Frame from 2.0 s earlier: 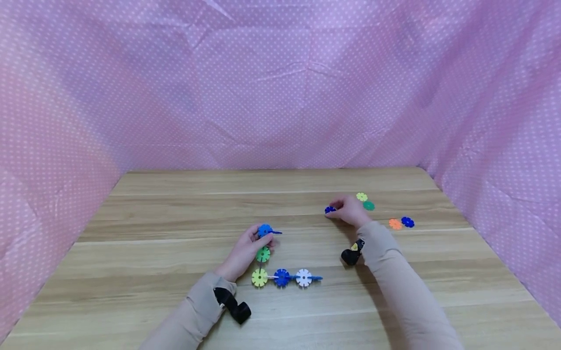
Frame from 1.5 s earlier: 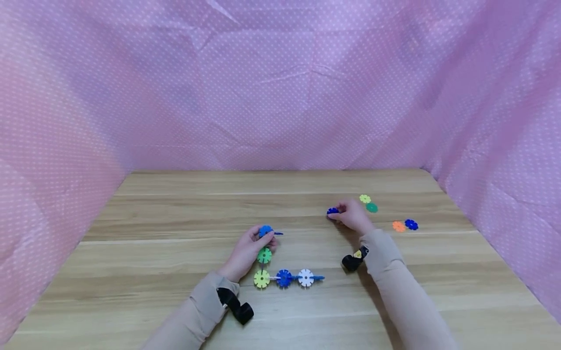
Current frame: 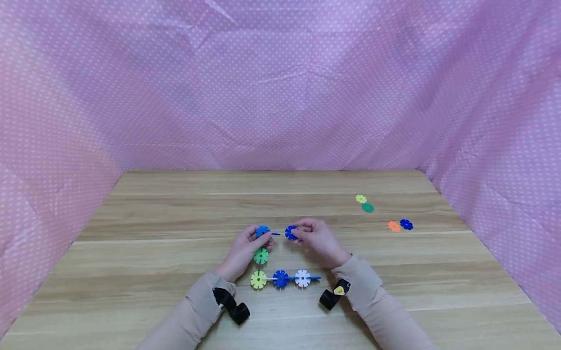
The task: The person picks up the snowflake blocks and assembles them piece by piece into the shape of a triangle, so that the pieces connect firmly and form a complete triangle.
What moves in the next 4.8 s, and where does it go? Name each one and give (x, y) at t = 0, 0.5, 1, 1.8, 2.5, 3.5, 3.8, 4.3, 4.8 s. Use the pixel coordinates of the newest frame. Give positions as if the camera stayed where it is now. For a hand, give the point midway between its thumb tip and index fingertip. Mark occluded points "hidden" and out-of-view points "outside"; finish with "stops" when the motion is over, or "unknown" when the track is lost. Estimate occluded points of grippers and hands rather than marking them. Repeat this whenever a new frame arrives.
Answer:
right hand: (290, 232) (285, 234) (284, 233) (280, 233) (281, 236) (362, 212) (380, 212) (390, 223) (389, 228)

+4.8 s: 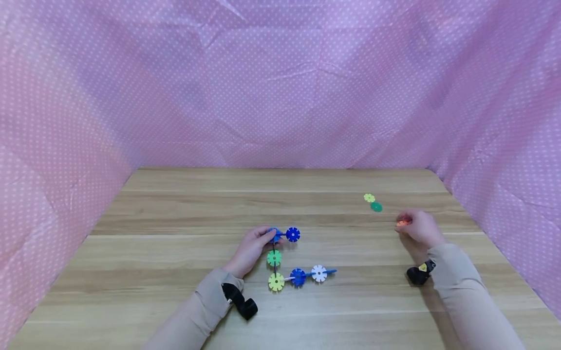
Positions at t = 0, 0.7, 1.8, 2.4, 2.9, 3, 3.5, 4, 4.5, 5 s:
orange snowflake block: (401, 224) (365, 223) (308, 237) (308, 235) (304, 236) stops
right hand: (397, 228) (362, 230) (306, 243) (303, 241) (300, 242) (299, 242) (299, 239) (296, 241) (296, 240) (300, 236)

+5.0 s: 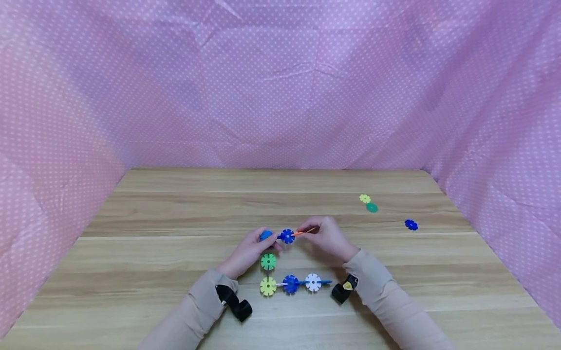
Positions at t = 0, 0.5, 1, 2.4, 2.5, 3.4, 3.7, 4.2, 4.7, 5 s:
dark blue snowflake block: (411, 225) (411, 225) hidden (412, 222) (409, 222) (367, 222) (349, 224) (315, 231) (307, 232) (305, 232)
right hand: (296, 237) (321, 225) (381, 211) (410, 226) (406, 227) (363, 224) (345, 226) (314, 232) (304, 233) (302, 234)

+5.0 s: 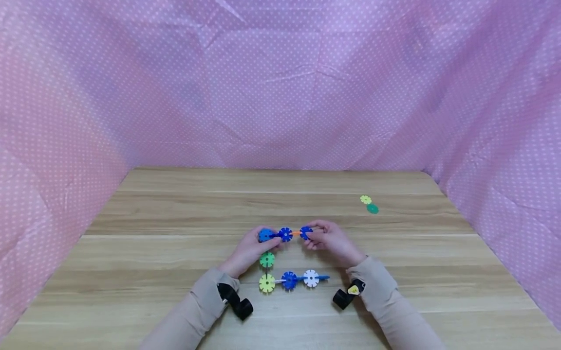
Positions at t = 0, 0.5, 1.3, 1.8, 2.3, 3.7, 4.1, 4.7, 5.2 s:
right hand: (303, 234) (301, 234) (298, 238) (296, 238) (299, 236) (373, 202) (374, 204) (370, 210) (361, 213)

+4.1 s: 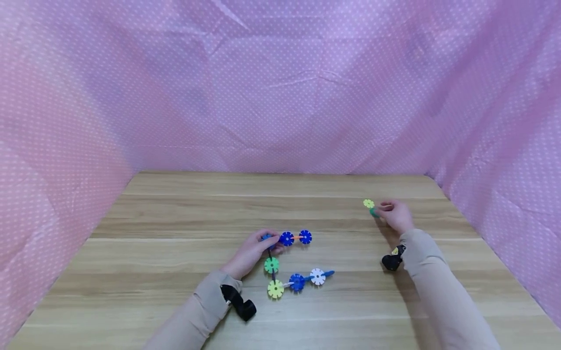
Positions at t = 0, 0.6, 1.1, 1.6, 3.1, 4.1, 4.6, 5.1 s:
multicolored chain of snowflake blocks: (272, 265) (272, 265) (271, 265) (271, 266) (275, 279) (270, 281) (274, 281) (276, 282)
dark blue snowflake block: (287, 238) (286, 239) (287, 239) (286, 238) (285, 249) (281, 253) stops
green snowflake block: (374, 212) (374, 211) (368, 213) (341, 226) (311, 233) (309, 236) (309, 232) (306, 230)
left hand: (277, 240) (278, 240) (278, 240) (277, 241) (289, 244) (293, 247) (293, 244) (291, 239)
right hand: (377, 207) (373, 214) (364, 217) (335, 232) (308, 238) (307, 242) (305, 238) (313, 229)

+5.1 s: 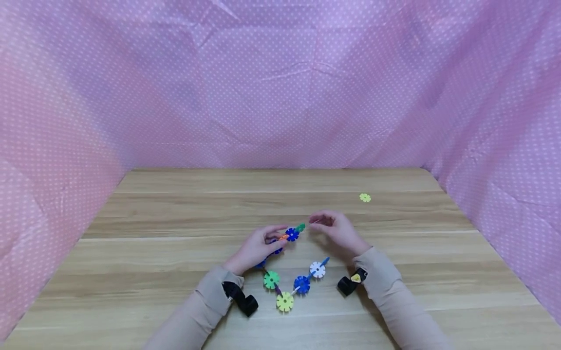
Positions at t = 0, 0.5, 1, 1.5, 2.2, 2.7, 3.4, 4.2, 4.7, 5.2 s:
multicolored chain of snowflake blocks: (272, 280) (271, 279) (271, 280) (271, 281) (272, 282) (272, 280) (272, 278) (282, 273) stops
dark blue snowflake block: (277, 250) (276, 250) (276, 250) (277, 250) (277, 252) (278, 251) (275, 248) (267, 246) stops
dark blue snowflake block: (292, 234) (290, 233) (290, 234) (291, 234) (291, 235) (291, 234) (288, 230) (269, 227) stops
green snowflake block: (301, 227) (298, 226) (298, 227) (299, 227) (299, 227) (299, 227) (295, 223) (271, 216) (271, 215) (276, 215)
yellow snowflake block: (365, 197) (365, 197) (365, 197) (365, 197) (366, 202) (363, 206) (340, 220) (308, 220) (304, 220) (300, 219)
left hand: (286, 236) (286, 236) (285, 237) (285, 237) (286, 239) (286, 237) (281, 232) (268, 221) (269, 220) (273, 222)
right hand: (309, 226) (337, 206) (366, 199) (362, 198) (360, 203) (360, 206) (337, 222) (305, 222) (302, 221) (300, 219)

